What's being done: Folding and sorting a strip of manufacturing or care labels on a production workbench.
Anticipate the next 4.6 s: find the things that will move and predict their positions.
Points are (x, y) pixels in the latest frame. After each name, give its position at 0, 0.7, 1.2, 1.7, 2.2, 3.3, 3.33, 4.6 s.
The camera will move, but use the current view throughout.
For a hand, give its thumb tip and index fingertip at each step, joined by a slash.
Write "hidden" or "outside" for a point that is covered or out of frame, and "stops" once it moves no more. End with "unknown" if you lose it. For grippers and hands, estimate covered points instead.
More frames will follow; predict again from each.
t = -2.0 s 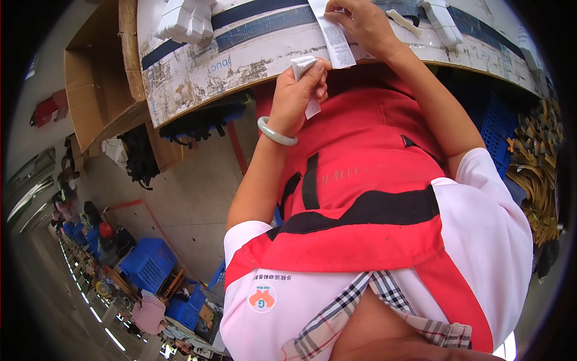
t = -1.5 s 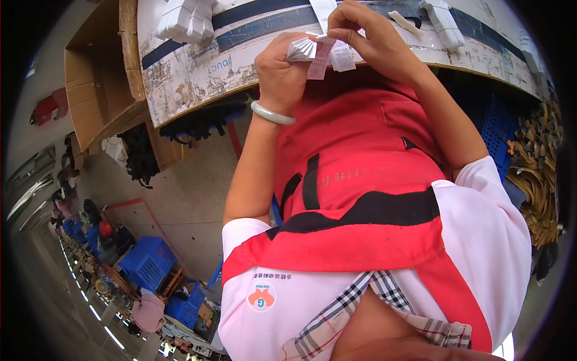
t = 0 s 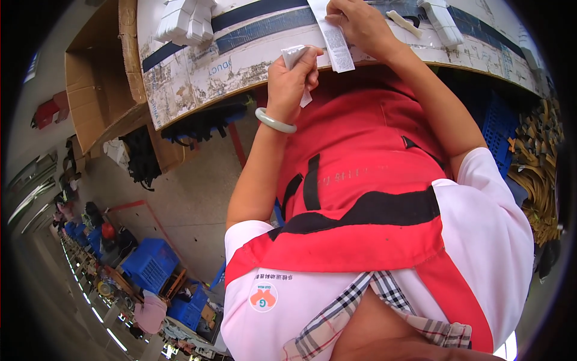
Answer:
bunch of folded white labels: (296, 61) (297, 47) (294, 53) (294, 55) (299, 72) (327, 111) (328, 111) (331, 113)
white printed care label: (335, 43) (329, 57) (320, 59) (321, 60) (317, 96) hidden hidden hidden
left hand: (313, 50)/(321, 53) (315, 44)/(312, 33) (318, 53)/(312, 43) (318, 55)/(312, 45) (302, 52)/(330, 67) (343, 115)/(345, 115) (343, 116)/(345, 116) (349, 115)/(349, 123)
right hand: (331, 18)/(335, 13) (330, 32)/(333, 26) (332, 45)/(327, 40) (335, 46)/(327, 41) (327, 66)/(324, 70) (337, 105)/(331, 91) (340, 103)/(334, 90) (346, 109)/(342, 101)

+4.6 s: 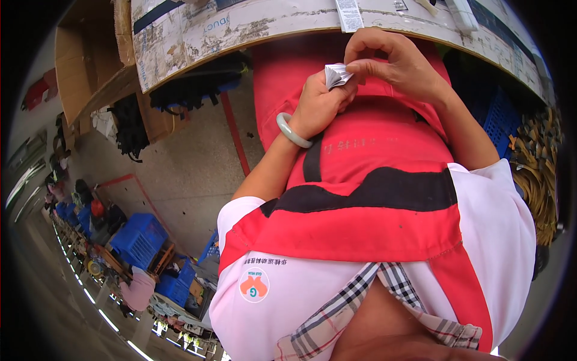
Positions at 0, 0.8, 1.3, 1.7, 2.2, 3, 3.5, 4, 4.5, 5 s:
bunch of folded white labels: (336, 76) (337, 77) (334, 77) (340, 75) (327, 80) (311, 44) (301, 15) (303, 17) (307, 21) (298, 6)
white printed care label: hidden hidden hidden hidden (339, 5) (346, 6) (332, 29) (338, 35) (320, 43) hidden
white printed care label: hidden hidden hidden hidden hidden hidden hidden hidden (344, 2) (331, 17)
left hand: (355, 80)/(355, 88) (355, 83)/(355, 86) (350, 77)/(351, 88) (354, 76)/(357, 90) (344, 75)/(355, 86) (334, 42)/(335, 37) (331, 15)/(327, 6) (327, 15)/(329, 18) (322, 10)/(336, 13) (327, 7)/outside
right hand: (354, 72)/(351, 63) (353, 72)/(351, 65) (351, 72)/(353, 66) (347, 75)/(349, 67) (414, 2)/outside outside (347, 10)/(341, 4) (346, 13)/(343, 14) outside outside

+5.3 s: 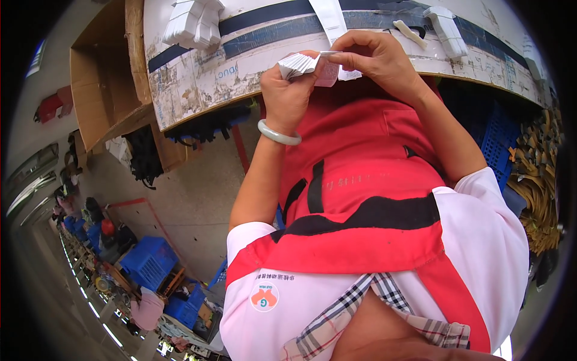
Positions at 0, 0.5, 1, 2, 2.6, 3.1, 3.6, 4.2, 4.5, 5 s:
bunch of folded white labels: (296, 65) (307, 85) (297, 59) (314, 92) (323, 111) (325, 113) (337, 119) (331, 118) (320, 102) (313, 16)
white printed care label: (327, 70) (325, 94) hidden hidden hidden hidden hidden hidden hidden hidden
white printed care label: hidden hidden (340, 55) (325, 106) hidden hidden hidden hidden hidden hidden
left hand: (322, 64)/(319, 54) (319, 61)/(338, 72) (321, 57)/(318, 51) (321, 77)/(341, 87) (340, 109)/(345, 106) (344, 113)/(345, 117) (355, 120)/(356, 134) (350, 120)/(355, 125) (339, 99)/(345, 101) (309, 21)/(313, 19)
right hand: (336, 58)/(332, 56) (327, 68)/(325, 73) (337, 33)/(331, 28) (334, 77)/(331, 77) (336, 127)/(321, 91) (344, 112)/(342, 103) (341, 113)/(340, 110) (363, 67)/(359, 59) (407, 29)/(408, 23) (352, 19)/(344, 14)

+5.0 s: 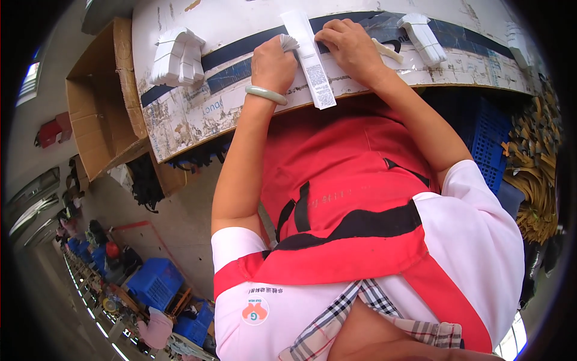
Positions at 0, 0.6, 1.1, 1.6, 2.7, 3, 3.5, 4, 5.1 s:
bunch of folded white labels: (288, 43) (300, 76) (282, 87) (281, 94) (279, 86) (279, 88) (279, 105) (302, 145) (311, 146)
white printed care label: hidden hidden (320, 91) (305, 95) hidden hidden hidden hidden hidden
white printed care label: hidden hidden hidden hidden (319, 86) (301, 94) (316, 128) (313, 165) (314, 164)
left hand: (285, 49)/(290, 46) (299, 82)/(305, 75) (292, 82)/(293, 70) (300, 90)/(298, 80) (299, 80)/(293, 72) (294, 90)/(295, 79) (293, 92)/(308, 97) (318, 137)/(325, 139) (289, 133)/(329, 146)
right hand: (327, 41)/(319, 37) (338, 72)/(332, 68) (316, 73)/(309, 64) (317, 85)/(314, 79) (314, 62)/(311, 58) (312, 76)/(310, 70) (312, 105)/(314, 105) (318, 139)/(307, 122) (320, 144)/(308, 126)

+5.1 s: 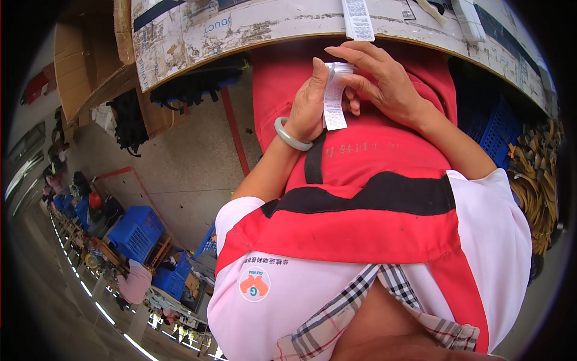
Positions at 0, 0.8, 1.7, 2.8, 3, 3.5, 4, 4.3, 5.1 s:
bunch of folded white labels: (334, 79) (327, 79) (327, 79) (318, 53) (308, 36) (307, 21) (306, 26) (308, 28) (302, 17)
white printed care label: hidden hidden hidden (352, 8) (354, 10) (335, 36) (333, 35) (340, 51) hidden
left hand: (310, 60)/(353, 85) (334, 72)/(351, 85) (342, 78)/(347, 85) (337, 50)/(350, 54) (332, 39)/(341, 35) (321, 27)/(324, 15) (325, 32)/(325, 20) (329, 30)/(332, 34) (330, 13)/(322, 5)
right hand: (345, 79)/(336, 56) (352, 79)/(352, 67) (340, 90)/(326, 57) outside outside (349, 15)/(345, 7) (348, 20)/(345, 17) (348, 25)/(347, 26) (348, 8)/(341, 2)

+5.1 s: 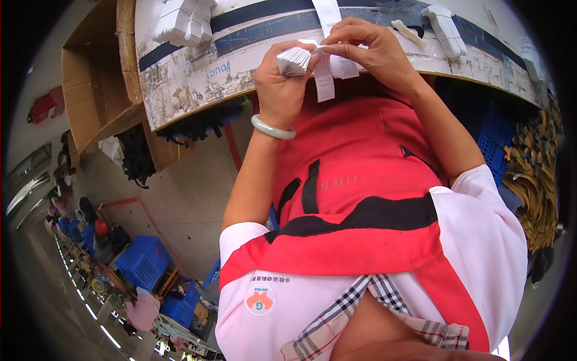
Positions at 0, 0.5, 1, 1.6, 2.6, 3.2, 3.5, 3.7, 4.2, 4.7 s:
bunch of folded white labels: (293, 61) (295, 64) (310, 85) (308, 80) (318, 89) (301, 73) (296, 60) (295, 62) (291, 69) (293, 63)
white printed care label: (323, 74) (320, 71) (319, 99) (321, 117) hidden hidden hidden hidden hidden hidden
white printed care label: hidden hidden hidden hidden hidden (339, 46) (319, 62) (320, 74) (324, 97) hidden
left hand: (318, 56)/(310, 48) (321, 62)/(316, 52) (306, 59)/(334, 72) (329, 86)/(331, 90) (334, 90)/(335, 102) (321, 74)/(327, 75) (313, 58)/(309, 46) (318, 64)/(313, 52) (314, 61)/(322, 64) (315, 62)/(318, 60)
right hand: (334, 48)/(327, 43) (335, 57)/(331, 52) (326, 72)/(326, 75) (327, 76)/(326, 71) (329, 88)/(328, 80) (339, 30)/(335, 22) (333, 54)/(327, 45) (333, 55)/(329, 47) (332, 73)/(332, 76) (337, 22)/(341, 19)

